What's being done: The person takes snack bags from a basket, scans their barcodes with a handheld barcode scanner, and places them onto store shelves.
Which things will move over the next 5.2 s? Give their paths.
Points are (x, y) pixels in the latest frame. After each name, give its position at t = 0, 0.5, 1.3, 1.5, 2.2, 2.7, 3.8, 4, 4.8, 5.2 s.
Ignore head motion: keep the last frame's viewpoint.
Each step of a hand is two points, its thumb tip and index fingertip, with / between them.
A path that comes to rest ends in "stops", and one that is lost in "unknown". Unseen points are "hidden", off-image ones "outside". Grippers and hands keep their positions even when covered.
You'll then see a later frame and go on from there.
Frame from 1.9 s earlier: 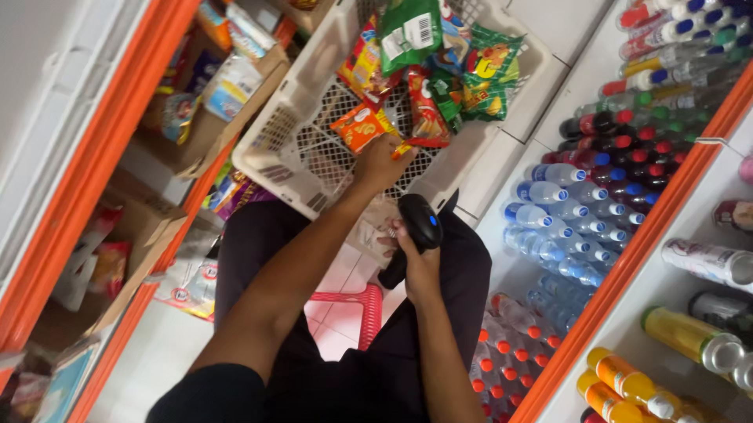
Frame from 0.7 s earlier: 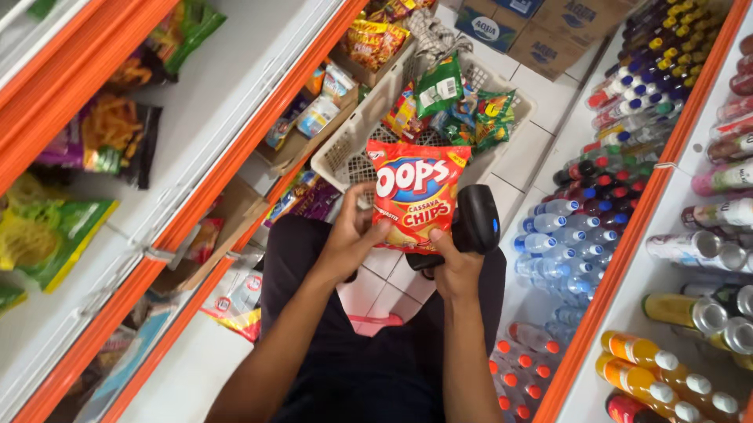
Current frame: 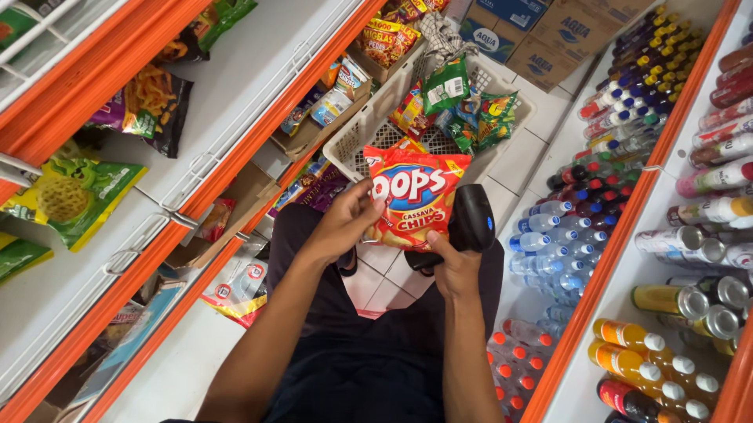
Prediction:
black handheld barcode scanner: (469, 221) (458, 219) (463, 210) (470, 211) (416, 252) (460, 237) (101, 320) outside hidden hidden
red Oops cassava chips bag: (413, 199) (406, 181) (402, 199) (395, 192) (388, 169) (387, 178) (2, 363) outside hidden hidden
left hand: (383, 201)/(391, 183) (407, 235)/(382, 184) (386, 255)/(394, 205) (388, 252)/(390, 195) (398, 235)/(388, 173) (387, 242)/(387, 182) outside outside unknown
right hand: (428, 234)/(447, 204) (419, 224)/(434, 207) (430, 224)/(442, 201) (445, 219)/(457, 204) (393, 267)/(399, 266) (430, 249)/(443, 244) (98, 355)/(75, 327) outside unknown

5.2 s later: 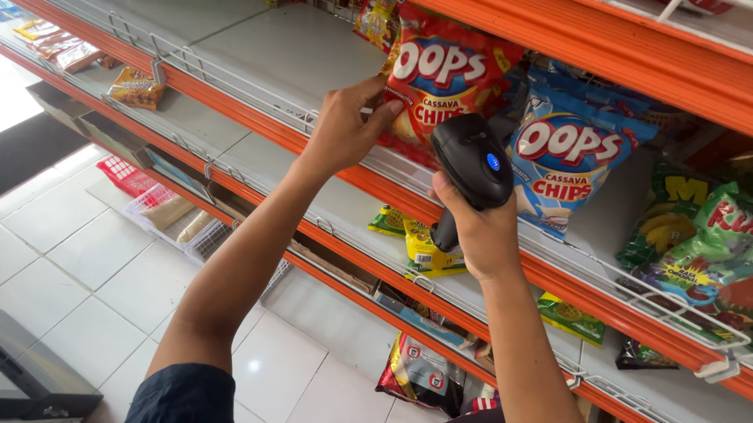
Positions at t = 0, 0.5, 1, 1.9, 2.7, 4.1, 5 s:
black handheld barcode scanner: (472, 166) (450, 169) (471, 210) outside outside outside outside
red Oops cassava chips bag: (445, 82) (435, 96) (420, 126) stops
left hand: (403, 101)/(401, 84) (404, 120)/(385, 85) (393, 122)/(374, 89) outside outside outside outside
right hand: (436, 176)/(444, 155) (426, 183)/(427, 177) (440, 221)/(445, 211) outside outside outside outside

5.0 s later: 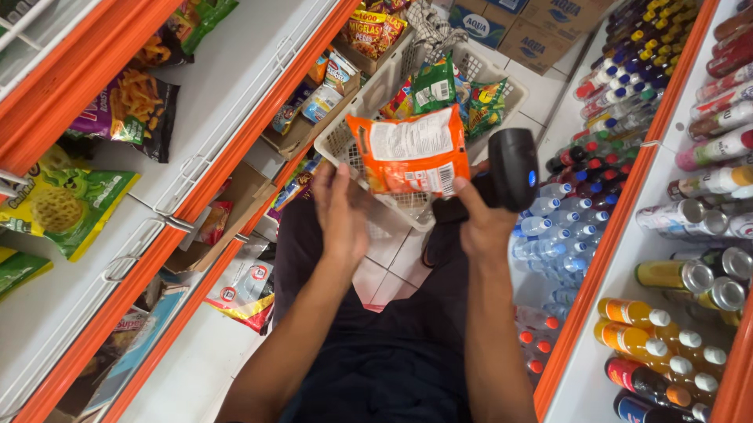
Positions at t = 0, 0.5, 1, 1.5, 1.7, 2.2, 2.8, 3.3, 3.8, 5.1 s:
black handheld barcode scanner: (508, 174) (486, 156) (432, 215) (460, 210) (474, 196) (454, 191) (246, 260) (27, 400) outside (192, 277)
orange Crunch potato twister bag: (411, 153) (405, 200) (391, 169) (397, 175) (403, 191) (392, 197) (197, 303) outside outside outside
left hand: (344, 169)/(344, 162) (398, 219)/(397, 188) (392, 185)/(378, 159) (387, 197)/(378, 160) (399, 223)/(397, 193) (323, 194)/(331, 168) (142, 358)/(140, 317) outside unknown
right hand: (459, 183)/(485, 164) (445, 177)/(453, 165) (409, 230)/(416, 233) (426, 219)/(427, 217) (470, 202)/(459, 193) (412, 222)/(429, 184) (229, 316)/(207, 262) outside outside (170, 310)/(167, 272)

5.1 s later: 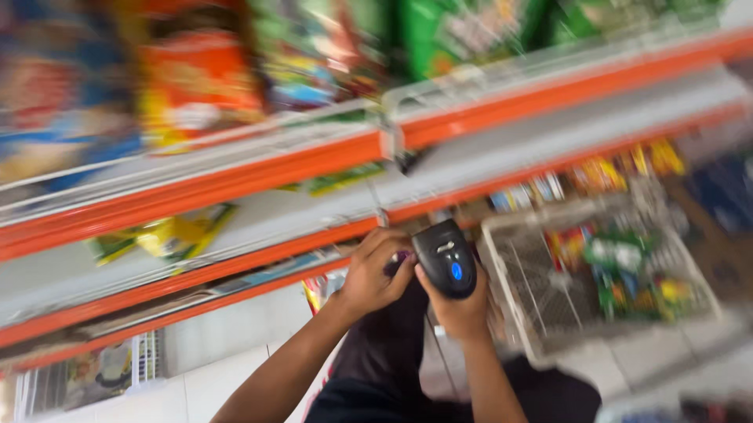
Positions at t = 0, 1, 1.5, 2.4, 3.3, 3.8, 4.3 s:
black handheld barcode scanner: (446, 260) (601, 321) (604, 320) (665, 365) (577, 348) (585, 353) (636, 362)
green Maxi Corn bag: (620, 238) (620, 238) (567, 261) (567, 306) (539, 250) (539, 260) (527, 323)
left hand: (412, 259)/(410, 251) (629, 267)/(639, 217) (602, 263)/(625, 224) (583, 314)/(579, 290) (560, 264)/(554, 249) (559, 282)/(554, 255) (547, 332)/(567, 305)
right hand: (417, 270)/(432, 245) (591, 316)/(585, 311) (593, 315)/(589, 311) (622, 337)/(639, 335) (554, 350)/(573, 341) (556, 354)/(578, 344) (630, 355)/(614, 344)

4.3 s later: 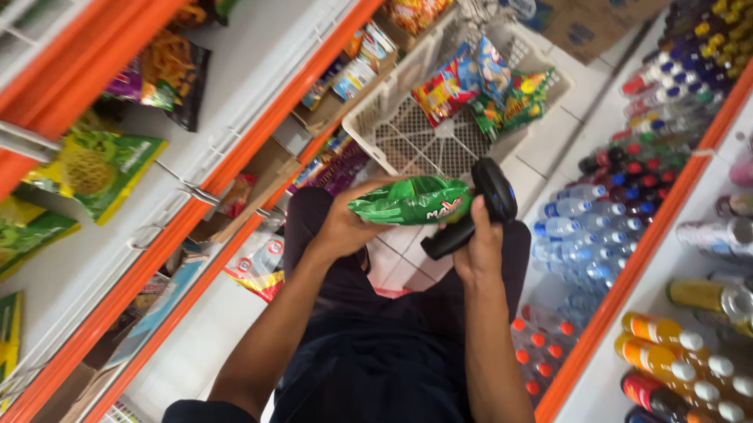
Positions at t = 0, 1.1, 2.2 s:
black handheld barcode scanner: (488, 197) (471, 61) outside
green Maxi Corn bag: (412, 201) (378, 66) outside
left hand: (400, 223)/(403, 187) (284, 64)/(271, 23) outside
right hand: (481, 195)/(468, 190) (414, 87)/(454, 26) outside

